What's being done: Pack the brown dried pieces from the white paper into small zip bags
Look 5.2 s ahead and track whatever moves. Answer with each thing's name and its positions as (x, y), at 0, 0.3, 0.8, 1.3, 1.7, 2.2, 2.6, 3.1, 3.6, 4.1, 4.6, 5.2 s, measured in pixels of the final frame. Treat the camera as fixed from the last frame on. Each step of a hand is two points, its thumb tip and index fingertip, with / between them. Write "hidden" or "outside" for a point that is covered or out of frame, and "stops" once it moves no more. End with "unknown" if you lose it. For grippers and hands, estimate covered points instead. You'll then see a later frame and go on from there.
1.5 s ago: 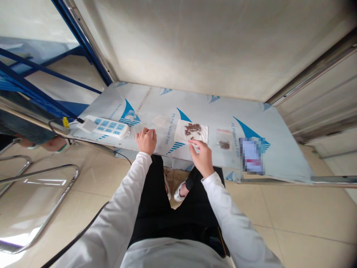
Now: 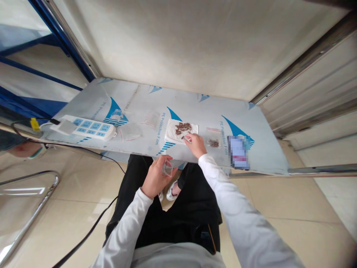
small clear zip bag: (168, 168) (162, 168) (162, 165) (174, 158) (165, 159) (161, 158) (162, 158) (171, 156) (168, 157) (162, 156) (165, 154) (175, 157)
brown dried pieces: (183, 128) (183, 128) (183, 128) (183, 128) (183, 128) (179, 131) (179, 131) (172, 154) hidden hidden hidden hidden
left hand: (174, 168)/(171, 160) (170, 167)/(166, 160) (170, 164)/(168, 157) (180, 157)/(180, 149) (174, 157)/(169, 149) (170, 156)/(165, 149) (171, 156)/(165, 149) (179, 157)/(175, 151) (177, 155)/(172, 147) (172, 154)/(166, 146) (174, 153)/(169, 145) (184, 161)/(176, 145)
right hand: (186, 141)/(184, 138) (187, 137)/(184, 133) (190, 133)/(186, 128) (174, 159)/(167, 149) (186, 138)/(180, 134) (180, 132)/(174, 128) (182, 133)/(176, 129) (172, 157)/(167, 146) (182, 141)/(179, 137) (179, 134)/(176, 128) (175, 140)/(175, 130) (184, 155)/(175, 140)

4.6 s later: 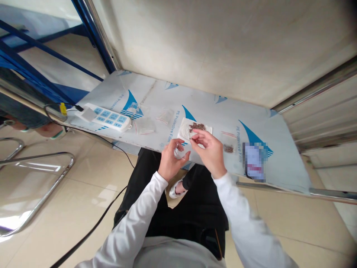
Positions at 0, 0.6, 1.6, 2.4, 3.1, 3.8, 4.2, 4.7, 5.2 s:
small clear zip bag: (180, 153) (192, 158) (201, 162) (205, 170) (205, 166) (230, 142) stops
small clear zip bag: (165, 117) (165, 117) (165, 117) (165, 117) (165, 117) (161, 114) (184, 141) (187, 155) (176, 166)
left hand: (188, 153)/(183, 144) (199, 163)/(192, 146) (199, 158)/(197, 157) (206, 164)/(204, 164) (197, 150)/(201, 159) (162, 121)/(163, 120) (187, 150)/(185, 153) (190, 161)/(189, 151) (185, 168)/(180, 159)
right hand: (190, 140)/(191, 130) (200, 157)/(194, 140) (204, 160)/(203, 160) (213, 166)/(208, 169) (214, 160)/(208, 155) (232, 138)/(236, 132) (190, 147)/(185, 150) (195, 148)/(192, 152) (202, 129)/(200, 128)

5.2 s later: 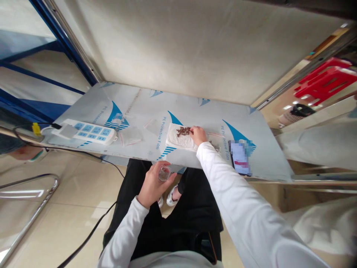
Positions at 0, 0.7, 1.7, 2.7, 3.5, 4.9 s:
small clear zip bag: (164, 173) (171, 163) (163, 164) (171, 160) (169, 162) (180, 172)
left hand: (174, 174)/(169, 166) (178, 165)/(177, 157) (173, 162)/(169, 157) (181, 163)/(171, 154) (180, 164)/(172, 155) (173, 163)/(172, 163)
right hand: (190, 132)/(188, 132) (171, 164)/(168, 159) (185, 133)/(184, 132) (187, 141)/(184, 140) (177, 158)/(172, 157) (184, 165)/(184, 162)

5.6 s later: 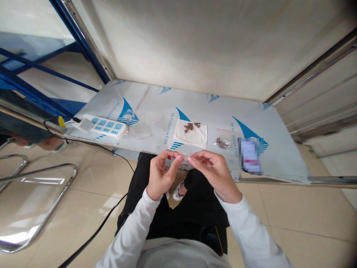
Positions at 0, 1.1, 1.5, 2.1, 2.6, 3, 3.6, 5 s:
small clear zip bag: (185, 162) (186, 166) (187, 165) (190, 167) (195, 173) (223, 148) (225, 137) (225, 136)
small clear zip bag: (141, 131) (141, 131) (141, 131) (141, 131) (141, 131) (141, 131) (143, 132) (177, 161)
left hand: (182, 158)/(181, 158) (181, 160)/(180, 160) (186, 162)/(185, 162) (189, 164)/(187, 163) (195, 167)/(197, 167) (178, 149)/(181, 151) (143, 139)/(142, 132) (183, 170)/(180, 144)
right hand: (189, 160)/(188, 159) (194, 163)/(194, 164) (189, 163)/(188, 163) (195, 165)/(195, 168) (200, 165)/(201, 168) (226, 137)/(225, 139) (216, 140)/(221, 131) (179, 156)/(179, 166)

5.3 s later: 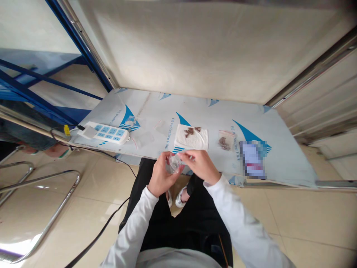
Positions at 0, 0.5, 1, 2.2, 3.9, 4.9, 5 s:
small clear zip bag: (175, 163) (169, 171) (172, 158) (180, 155) (169, 156) (178, 158) (180, 159)
left hand: (180, 167)/(173, 156) (179, 172)/(170, 164) (181, 157)/(174, 152) (189, 156)/(183, 150) (179, 153)/(171, 150) (185, 157)/(180, 150) (186, 160)/(183, 151)
right hand: (185, 151)/(184, 157) (192, 134)/(188, 133) (194, 133)/(192, 132) (185, 153)/(177, 152) (188, 133)/(187, 131) (177, 157)/(176, 161) (179, 158)/(178, 162)

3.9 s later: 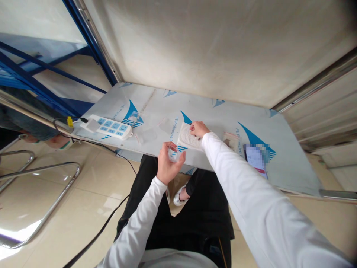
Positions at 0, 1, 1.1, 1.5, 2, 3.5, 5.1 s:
small clear zip bag: (173, 155) (183, 157) (184, 159) (186, 160) (196, 169) (200, 176) (232, 142)
left hand: (183, 153)/(175, 149) (189, 158)/(185, 150) (190, 160)/(187, 151) (197, 166)/(186, 147) (191, 161)/(190, 160) (202, 173)/(200, 172) (143, 139)/(138, 138)
right hand: (192, 133)/(190, 131) (182, 157)/(180, 161) (184, 158)/(183, 162) (188, 165)/(188, 166) (202, 164)/(199, 164) (204, 176)/(204, 181) (238, 130)/(240, 131)

